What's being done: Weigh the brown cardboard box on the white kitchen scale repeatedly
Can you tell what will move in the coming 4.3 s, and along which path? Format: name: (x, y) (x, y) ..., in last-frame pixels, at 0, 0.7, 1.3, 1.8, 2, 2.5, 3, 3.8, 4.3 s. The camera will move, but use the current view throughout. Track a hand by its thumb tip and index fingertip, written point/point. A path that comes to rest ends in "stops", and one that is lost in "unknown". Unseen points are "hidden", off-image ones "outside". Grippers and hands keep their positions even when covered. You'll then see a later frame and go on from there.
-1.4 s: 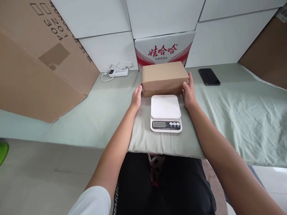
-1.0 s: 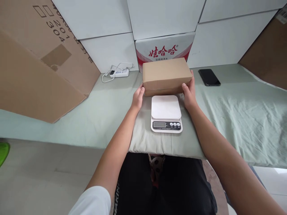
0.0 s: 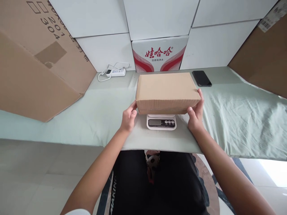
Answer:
small brown cardboard box: (167, 94) (166, 84) (162, 78) (162, 80) (162, 80) (162, 80) (162, 80) (169, 92) (166, 94)
left hand: (135, 110)/(140, 99) (130, 102)/(137, 91) (138, 85)/(142, 81) (139, 84)/(144, 83) (139, 84)/(144, 83) (132, 83)/(133, 80) (140, 85)/(145, 84) (137, 112)/(143, 99) (135, 110)/(140, 98)
right hand: (186, 110)/(196, 89) (193, 99)/(199, 77) (179, 83)/(183, 70) (177, 84)/(182, 72) (177, 84)/(182, 73) (188, 82)/(195, 73) (176, 85)/(181, 73) (191, 107)/(199, 88) (190, 106)/(196, 88)

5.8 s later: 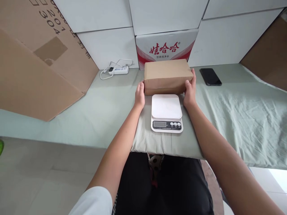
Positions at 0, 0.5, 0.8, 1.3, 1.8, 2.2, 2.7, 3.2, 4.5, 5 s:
small brown cardboard box: (167, 77) (167, 78) (167, 78) (167, 77) (174, 91) (172, 95) (173, 95) (172, 66) (168, 79) (169, 77)
left hand: (141, 82)/(147, 80) (141, 82)/(145, 82) (134, 80)/(141, 80) (142, 82)/(147, 81) (141, 107)/(145, 96) (141, 109)/(145, 98) (140, 109)/(142, 96) (140, 80)/(147, 77) (143, 83)/(145, 81) (145, 84)/(150, 83)
right hand: (185, 81)/(190, 69) (185, 82)/(189, 71) (190, 81)/(194, 72) (184, 84)/(187, 72) (194, 107)/(208, 84) (194, 108)/(204, 89) (201, 107)/(207, 89) (194, 76)/(199, 57) unknown

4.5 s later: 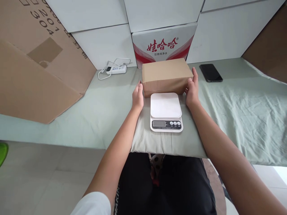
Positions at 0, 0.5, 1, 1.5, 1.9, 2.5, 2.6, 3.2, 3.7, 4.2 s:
small brown cardboard box: (166, 77) (167, 74) (176, 86) (172, 93) (172, 93) (174, 66) (170, 76) stops
left hand: (140, 82)/(143, 79) (143, 83)/(148, 81) (142, 116)/(148, 102) (139, 110)/(146, 101) (139, 110)/(143, 97) (139, 79)/(146, 75) (142, 80)/(148, 78) (139, 80)/(149, 80) (133, 80)/(142, 78) (135, 80)/(145, 79)

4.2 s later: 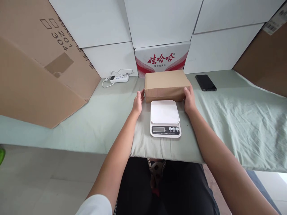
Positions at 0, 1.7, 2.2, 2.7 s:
small brown cardboard box: (167, 86) (170, 99) (175, 70) (167, 85)
left hand: (136, 89)/(145, 88) (136, 115)/(140, 101) (133, 90)/(145, 83) (141, 91)/(148, 89)

